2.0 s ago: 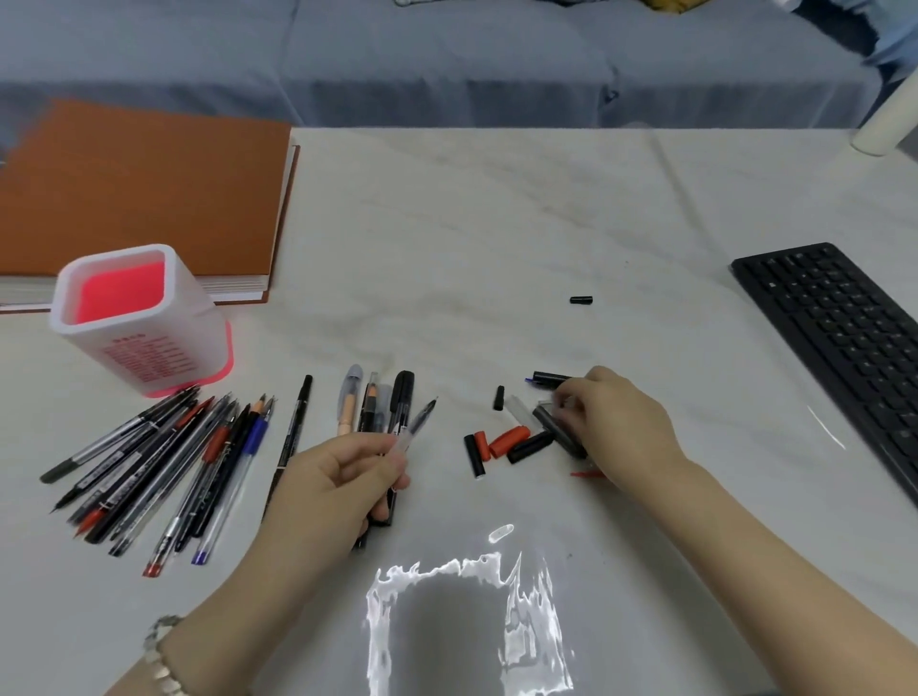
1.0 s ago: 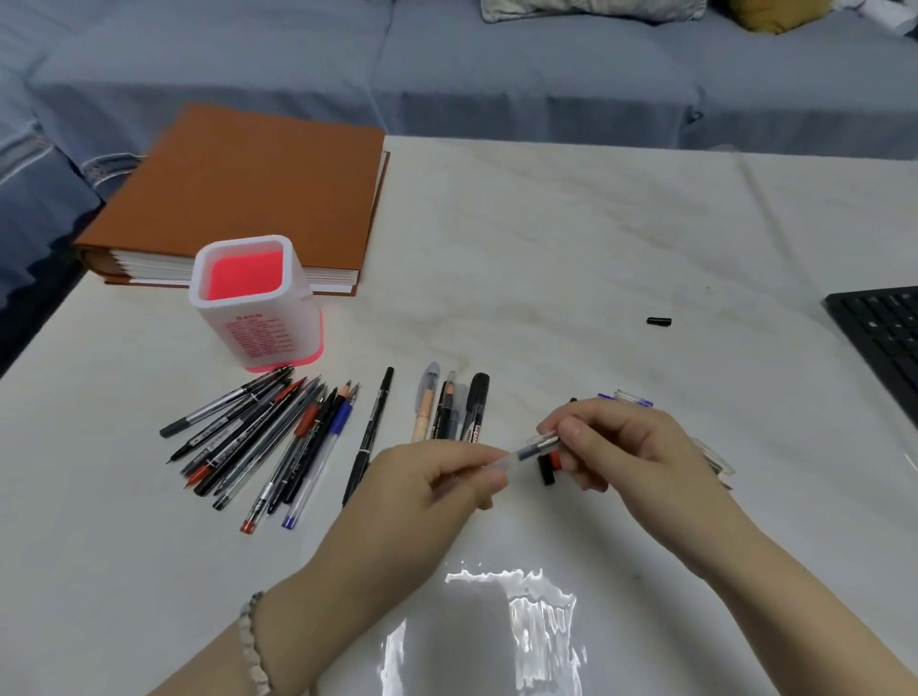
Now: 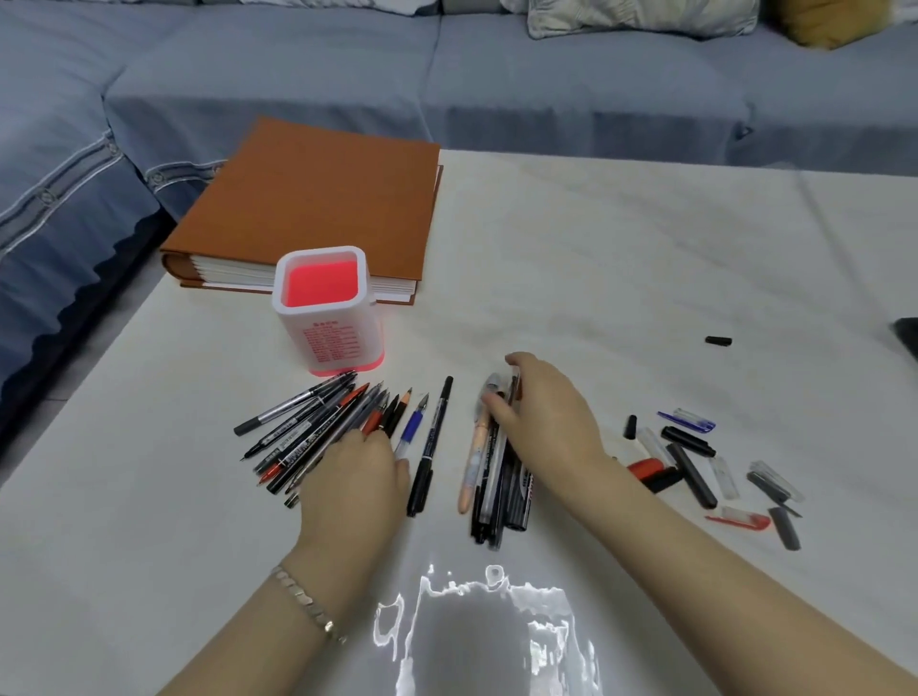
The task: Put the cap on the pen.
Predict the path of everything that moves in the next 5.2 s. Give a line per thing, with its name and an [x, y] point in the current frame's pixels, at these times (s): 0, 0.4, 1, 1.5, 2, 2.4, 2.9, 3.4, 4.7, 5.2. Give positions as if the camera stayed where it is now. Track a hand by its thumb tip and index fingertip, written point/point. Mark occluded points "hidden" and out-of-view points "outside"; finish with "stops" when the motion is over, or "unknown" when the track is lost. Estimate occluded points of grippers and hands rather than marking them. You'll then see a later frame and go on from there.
translucent white pen: [498, 445] [523, 423] stops
blue grip pen: [407, 435] [491, 417] [528, 437] [538, 458] [526, 480] [543, 487] [492, 468] [506, 424] stops
clear cap with blue clip: [688, 419] [681, 416] [670, 396] [639, 419] [614, 460] [608, 459] [516, 411] stops
black pencil: [396, 412] [396, 412] [396, 412] [396, 412] [396, 412] [396, 412] [415, 432] [569, 438] [648, 458] [641, 471]
clear pencil cap: [776, 479] [776, 479] [776, 479] [776, 479] [776, 479] [776, 479] [776, 479] hidden [761, 436] [676, 438]
left hand: [400, 441]/[390, 450] [496, 419]/[495, 433] [533, 440]/[547, 450] [538, 464]/[553, 471] [535, 475]/[545, 494] [407, 439]/[406, 436] [408, 429]/[403, 436] [531, 438]/[538, 465] [567, 459]/[588, 469] [570, 470]/[591, 477]
right hand: [488, 377]/[506, 338] [700, 396]/[681, 380] [673, 395]/[663, 393] [649, 398]/[630, 401] [589, 458]/[562, 450] [586, 442]/[584, 462] [528, 376]/[531, 368] [745, 467]/[730, 464] [753, 439]/[743, 439] [660, 429]/[643, 430]

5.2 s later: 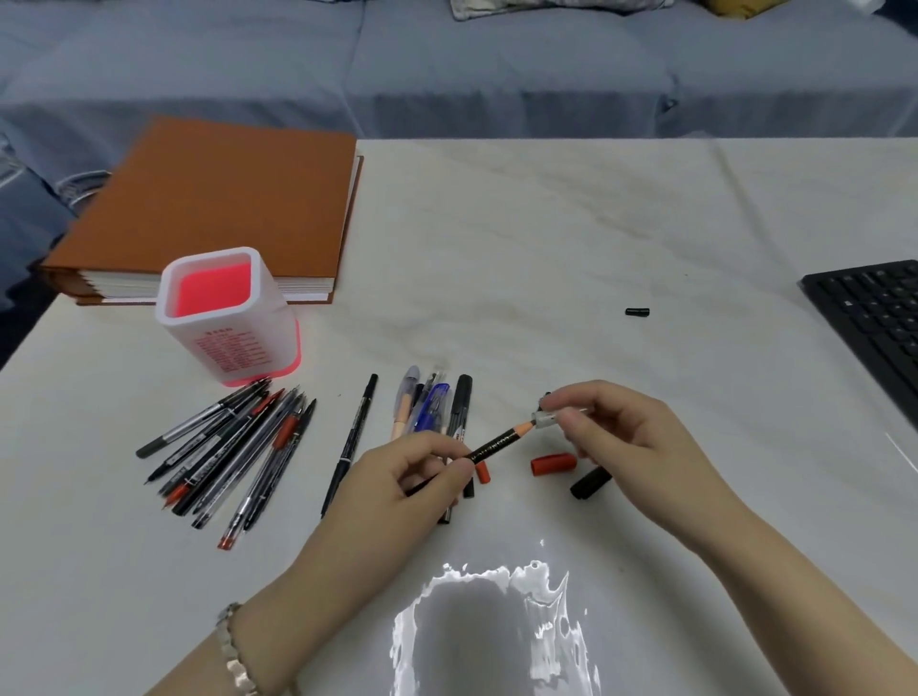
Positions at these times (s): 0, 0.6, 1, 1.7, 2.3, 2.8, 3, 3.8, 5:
black pencil: [470, 458] [404, 460] [364, 432] [370, 414] stops
clear pencil cap: [551, 416] [467, 411] [397, 382] [385, 379] stops
black twin-tip marker: [281, 464] [281, 464] [286, 454] [376, 417] [404, 437] [437, 454] [456, 456] [373, 412] [446, 441]
small black cap: [544, 399] [544, 399] [544, 399] [544, 399] [537, 398] [542, 367] [531, 373] [478, 431] [420, 534]
left hand: [469, 457]/[485, 463] [393, 462]/[419, 462] [278, 467]/[273, 455] [370, 427]/[388, 439] [408, 416]/[433, 417] [445, 454]/[476, 448] [456, 459]/[484, 472] [379, 394]/[395, 382] [450, 430]/[466, 441]
right hand: [555, 407]/[534, 410] [434, 419]/[436, 437] [381, 355]/[387, 372] [567, 397]/[552, 384] [547, 404]/[533, 397] [542, 362]/[524, 353] [532, 362]/[513, 353] [486, 446]/[476, 423] [620, 401]/[611, 389]

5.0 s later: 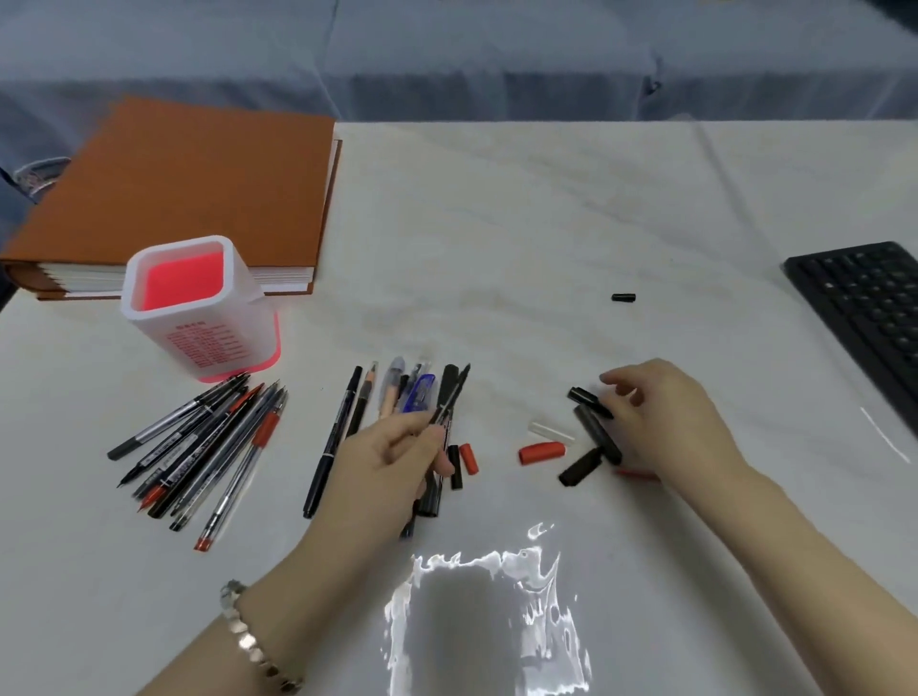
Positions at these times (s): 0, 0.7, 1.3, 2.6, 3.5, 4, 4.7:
black twin-tip marker: [432, 433] [444, 466] [451, 475] [347, 438] [359, 415] stops
small black cap: [407, 528] [404, 510] [402, 495] [336, 496] stops
black marker cap with clip: [590, 402] [555, 413] [504, 454] [391, 379] [375, 377] stops
red grip pen: [241, 471] [241, 471] [241, 471] [215, 460] [433, 455] [469, 447] [419, 459]
clear cap with red clip: [634, 472] hidden hidden hidden hidden [596, 432] [516, 415]
left hand: [436, 422]/[452, 432] [459, 476]/[480, 462] [468, 478]/[482, 466] [231, 472]/[237, 459] [425, 463]/[447, 462] [461, 452]/[488, 449] [436, 463]/[465, 451]
right hand: [607, 388]/[598, 376] [566, 390]/[541, 411] [534, 440]/[489, 442] [375, 348]/[398, 329] [628, 450]/[608, 443] [592, 438]/[579, 432] [536, 395]/[509, 395]

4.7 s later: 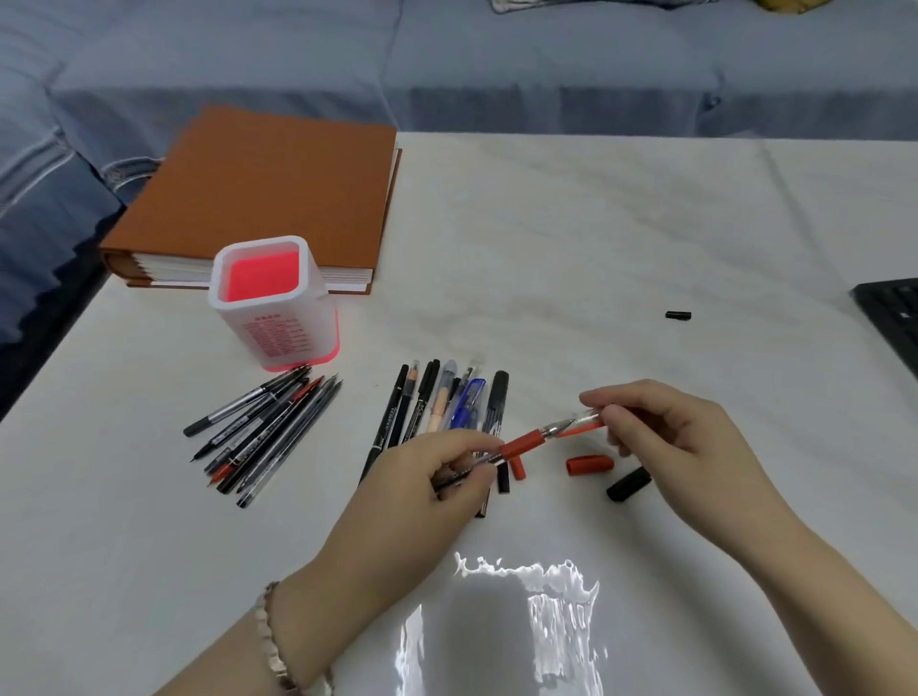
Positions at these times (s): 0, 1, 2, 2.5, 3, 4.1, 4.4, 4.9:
red grip pen: [496, 456] [464, 464] [492, 445] stops
clear cap with red clip: [579, 423] [513, 399] [500, 391] stops
dark grey gel pen: [290, 443] [304, 421] [421, 412] [496, 441] [514, 467] [494, 462] [447, 456] [464, 483]
frosted pen cap: [671, 450] [671, 450] [656, 422] [647, 406] [612, 395] [561, 406] [506, 420] [474, 402]
grey twin-tip marker: [285, 436] [285, 436] [285, 436] [285, 436] [285, 436] [285, 436] [285, 436] [316, 414]
left hand: [494, 464]/[527, 455] [281, 468]/[284, 458] [417, 419]/[432, 430] [495, 444]/[511, 445] [511, 472]/[526, 470] [501, 457]/[522, 475] [452, 455]/[467, 460] [306, 436]/[307, 430]
right hand: [597, 406]/[572, 403] [513, 352]/[490, 342] [682, 433]/[668, 408] [639, 400]/[634, 373] [602, 396]/[612, 360] [548, 419]/[543, 384] [483, 418]/[487, 396] [496, 387]/[491, 357]

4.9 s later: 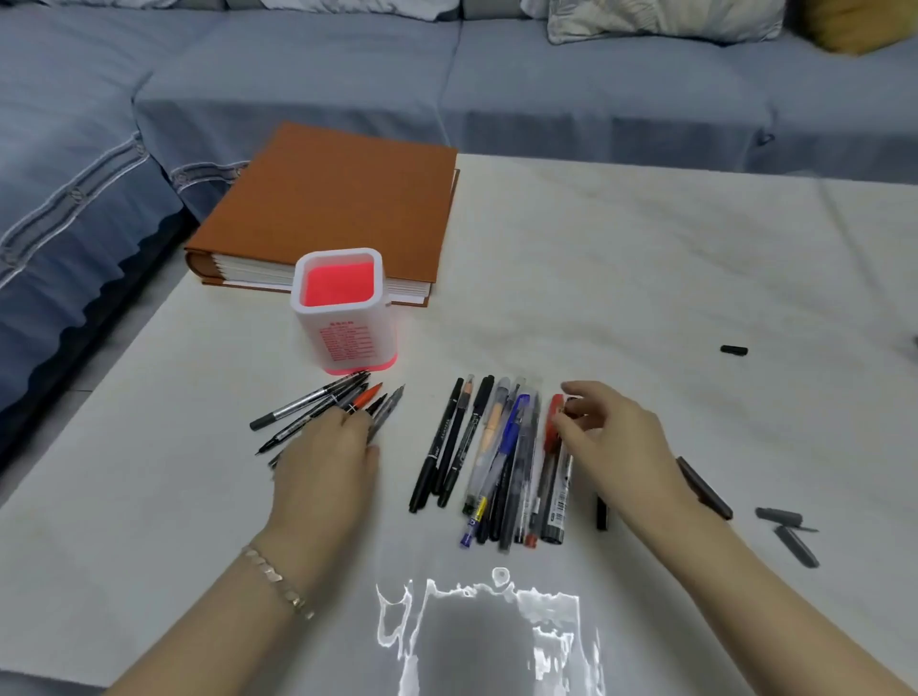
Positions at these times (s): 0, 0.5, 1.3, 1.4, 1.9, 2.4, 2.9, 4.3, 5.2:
grey twin-tip marker: [379, 419] [500, 432] [560, 435] [551, 430] [545, 430] [595, 484] [630, 486] [609, 448] [594, 464]
grey cap with clip: [780, 517] [756, 504] [709, 481] [690, 481] [647, 487] [680, 437] [673, 468] [511, 399] [451, 421]
grey marker cap: [798, 545] [798, 545] [798, 545] [798, 545] [798, 545] hidden hidden [772, 541] [656, 488]
left hand: [366, 440]/[365, 434] [497, 428]/[507, 435] [558, 424]/[563, 433] [551, 419]/[554, 429] [542, 417]/[545, 424] [568, 480]/[613, 492] [604, 478]/[631, 458] [560, 416]/[563, 432] [518, 423]/[526, 427]
right hand: [556, 407]/[551, 377] [744, 500]/[706, 492] [674, 486]/[679, 467] [673, 480]/[672, 473] [655, 467]/[624, 477] [689, 414]/[683, 434] [676, 434]/[662, 459] [762, 539]/[754, 542] [618, 480]/[621, 473]

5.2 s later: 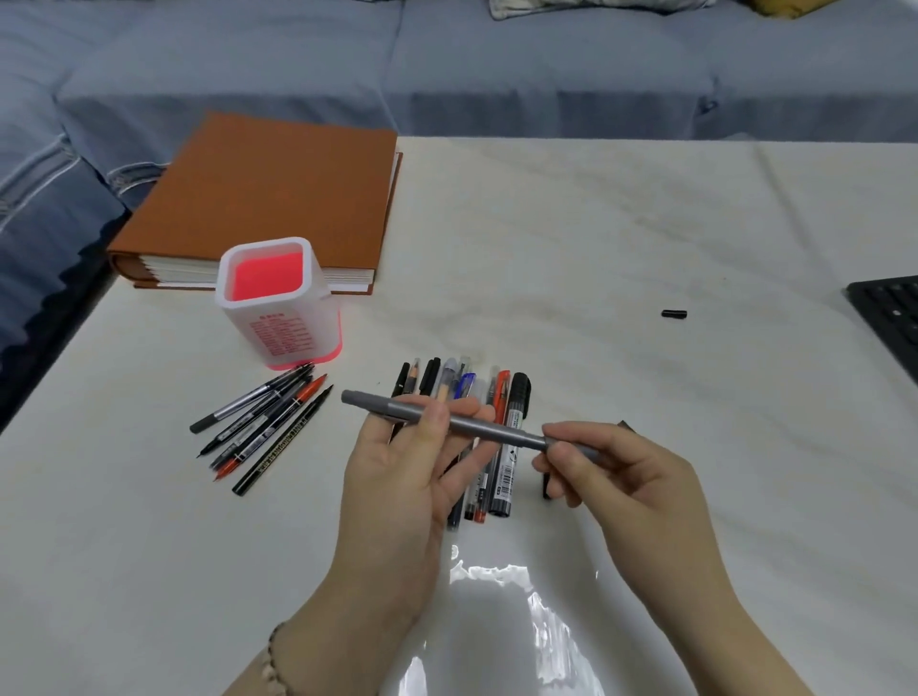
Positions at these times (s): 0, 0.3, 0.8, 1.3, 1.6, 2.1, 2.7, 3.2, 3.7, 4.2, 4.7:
grey twin-tip marker: [466, 426] [455, 436] [436, 415] [480, 425] stops
grey cap with clip: [367, 402] [369, 406] [412, 379] [490, 376] stops
grey marker cap: [574, 449] [563, 455] [508, 460] [484, 484] [470, 499] [470, 499] [470, 499] hidden hidden hidden hidden
black pen with gold lettering: [284, 439] [284, 439] [284, 439] [312, 432] [382, 424] [446, 431] [453, 438] [486, 447] [485, 458] [497, 448] [485, 437]
slim black cap: [546, 487] [546, 487] [546, 487] [546, 487] [546, 487] [546, 480] [545, 463] [588, 389] [565, 392] [542, 401] [513, 371]
left hand: [441, 399]/[447, 401] [451, 405]/[456, 411] [464, 404]/[466, 400] [292, 452]/[294, 448] [389, 415]/[405, 398] [447, 433]/[470, 434] [453, 441]/[474, 435] [480, 454]/[501, 454] [481, 464]/[505, 459] [493, 455]/[507, 480] [275, 441]/[279, 427]
right hand: [541, 446]/[537, 438] [538, 458]/[522, 432] [503, 468]/[492, 495] [483, 439]/[482, 420] [619, 462]/[588, 448] [552, 526]/[534, 499] [559, 465]/[535, 469] [588, 381]/[595, 353] [562, 385]/[571, 360] [530, 401]/[542, 369] [496, 361]/[503, 343]

